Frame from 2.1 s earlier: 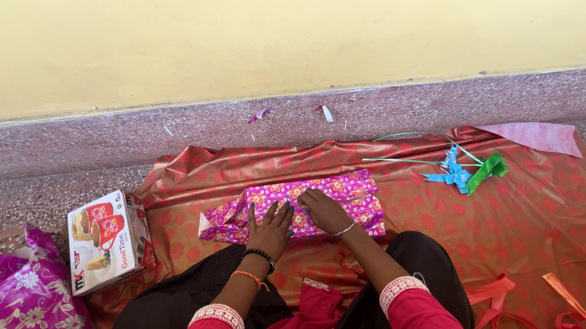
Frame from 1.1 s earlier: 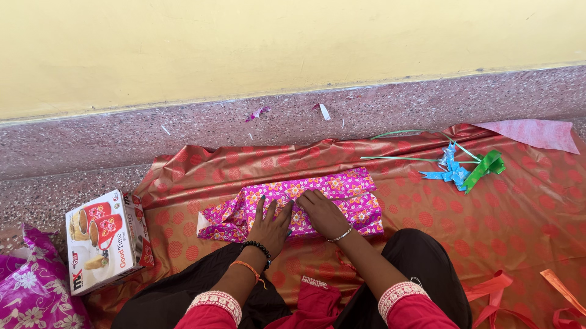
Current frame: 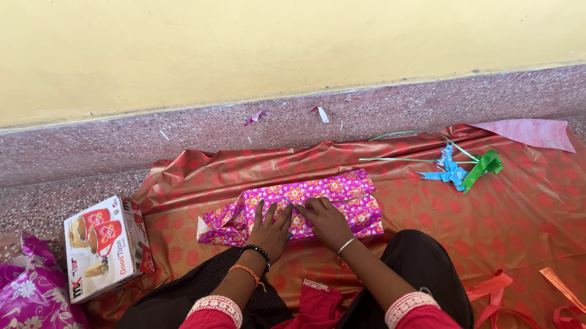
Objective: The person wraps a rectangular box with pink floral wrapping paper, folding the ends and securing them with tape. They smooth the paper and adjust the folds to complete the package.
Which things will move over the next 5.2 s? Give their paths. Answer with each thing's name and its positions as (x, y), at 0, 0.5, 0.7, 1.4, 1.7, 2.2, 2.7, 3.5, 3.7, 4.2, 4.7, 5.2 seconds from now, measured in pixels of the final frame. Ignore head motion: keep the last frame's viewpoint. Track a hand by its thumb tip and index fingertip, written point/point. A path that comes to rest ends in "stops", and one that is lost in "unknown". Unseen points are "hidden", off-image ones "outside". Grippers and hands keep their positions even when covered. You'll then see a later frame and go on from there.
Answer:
left hand: (289, 233)/(289, 210) (289, 234)/(290, 211) (284, 236)/(285, 211) (291, 232)/(284, 204) (291, 234)/(284, 207) (270, 239)/(254, 211) (264, 242)/(242, 216) (288, 242)/(273, 212) (290, 240)/(271, 212) (275, 246)/(251, 223) (267, 251)/(244, 239) (262, 246)/(258, 243)
right hand: (314, 218)/(298, 205) (325, 229)/(307, 214) (331, 231)/(311, 215) (294, 236)/(297, 207) (295, 242)/(297, 209) (308, 240)/(315, 204) (320, 230)/(341, 198) (284, 242)/(295, 206) (295, 240)/(308, 204) (330, 229)/(348, 202) (319, 235)/(326, 198) (324, 240)/(296, 186)

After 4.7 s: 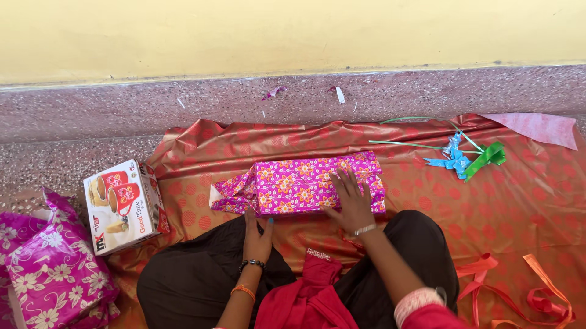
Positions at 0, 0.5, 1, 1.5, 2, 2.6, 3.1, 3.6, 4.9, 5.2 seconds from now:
box wrapped in pink floral paper: (299, 186) (295, 187) (289, 188) (275, 206) stops
left hand: (271, 219)/(250, 206) (266, 214)/(262, 211) (253, 201)/(250, 196) (248, 203)/(239, 192) (281, 218)/(264, 193) (281, 227)/(270, 199) (284, 247)/(278, 230) (294, 289)/(300, 286) (295, 216)/(272, 184) (297, 216)/(272, 183)
right hand: (322, 207)/(333, 173) (326, 212)/(304, 160) (305, 223)/(297, 170) (281, 239)/(295, 187) (286, 227)/(299, 195) (277, 227)/(290, 197) (277, 228)/(291, 196) (279, 228)/(291, 196) (276, 182)/(270, 160) (284, 190)/(277, 167)

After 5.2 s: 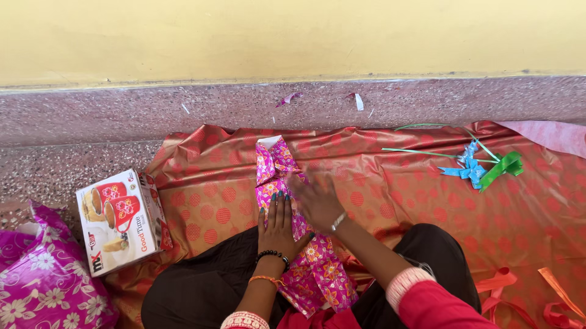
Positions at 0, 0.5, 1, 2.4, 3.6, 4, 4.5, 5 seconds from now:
left hand: (314, 233)/(286, 197) (293, 222)/(262, 196) (292, 230)/(255, 208) (292, 230)/(257, 208) (303, 243)/(288, 217) (312, 262)/(296, 236) (316, 271)/(295, 238) (316, 270)/(294, 238)
right hand: (300, 204)/(291, 180) (314, 234)/(313, 208) (299, 227)/(316, 187) (303, 218)/(317, 187) (312, 252)/(308, 225) (313, 254)/(305, 231) (313, 244)/(307, 221) (310, 245)/(304, 230)

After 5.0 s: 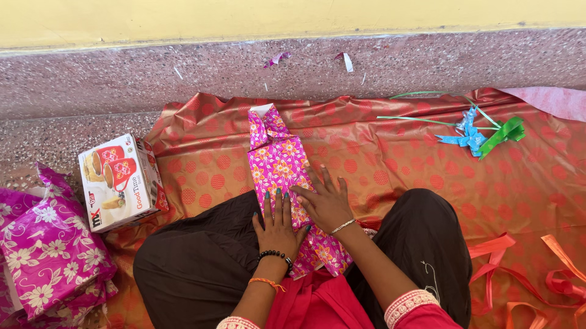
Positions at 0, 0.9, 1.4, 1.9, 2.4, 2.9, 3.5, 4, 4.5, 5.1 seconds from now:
box wrapped in pink floral paper: (287, 187) (288, 187) (287, 186) (287, 184) (288, 186) (288, 186) (288, 188) (288, 185) (288, 167) (294, 137)
left hand: (306, 227)/(285, 197) (306, 226)/(285, 196) (307, 225)/(285, 196) (307, 226)/(285, 197) (308, 227)/(285, 197) (306, 226)/(285, 195) (299, 219)/(281, 193) (275, 184)/(249, 169) (270, 163)/(249, 146) (266, 156)/(252, 135)
right hand: (299, 200)/(294, 187) (304, 194)/(298, 181) (306, 194)/(297, 179) (294, 201)/(288, 181) (280, 181)/(279, 157) (283, 163)/(285, 139) (294, 181)/(293, 159) (302, 174)/(312, 149) (307, 160)/(311, 141) (331, 148)/(331, 128)

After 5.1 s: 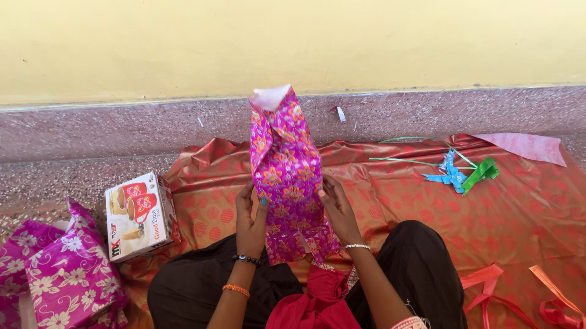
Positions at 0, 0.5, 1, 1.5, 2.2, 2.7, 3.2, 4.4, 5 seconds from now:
box wrapped in pink floral paper: (289, 183) (298, 203) (299, 209) (299, 204) (299, 208) (299, 208) (297, 209) stops
left hand: (264, 200)/(252, 181) (275, 207)/(254, 184) (276, 205)/(262, 178) (268, 196)/(262, 178) (262, 182)/(262, 176) (259, 183)/(256, 180) (257, 179)/(252, 168) (277, 199)/(264, 185) (273, 199)/(256, 172)
right hand: (321, 192)/(321, 175) (332, 202)/(327, 191) (314, 206)/(328, 171) (327, 194)/(330, 176) (332, 183)/(336, 172) (336, 180)/(342, 177) (336, 179)/(342, 177) (312, 197)/(324, 181) (312, 206)/(328, 178)

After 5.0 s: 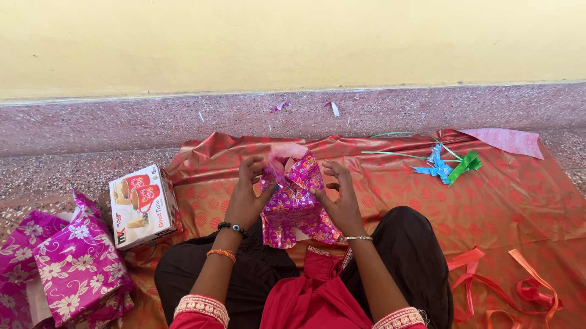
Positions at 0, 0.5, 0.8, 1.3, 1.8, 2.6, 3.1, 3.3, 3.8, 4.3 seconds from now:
box wrapped in pink floral paper: (294, 196) (296, 196) (296, 189) (297, 187) (299, 187) (300, 186) (301, 189) (302, 185) stops
left hand: (274, 185)/(257, 159) (276, 189)/(266, 164) (276, 200)/(259, 174) (273, 197)/(272, 176) (282, 194)/(262, 164) (281, 194)/(269, 175) (280, 191)/(279, 178) (277, 188)/(274, 175) (278, 189)/(274, 175) (279, 190)/(280, 178)
right hand: (312, 191)/(326, 165) (317, 196)/(331, 170) (319, 195)/(327, 173) (319, 192)/(324, 173) (317, 190)/(329, 167) (319, 189)/(332, 170) (316, 188)/(324, 172) (320, 188)/(332, 169) (291, 213)/(286, 187) (300, 208)/(293, 192)

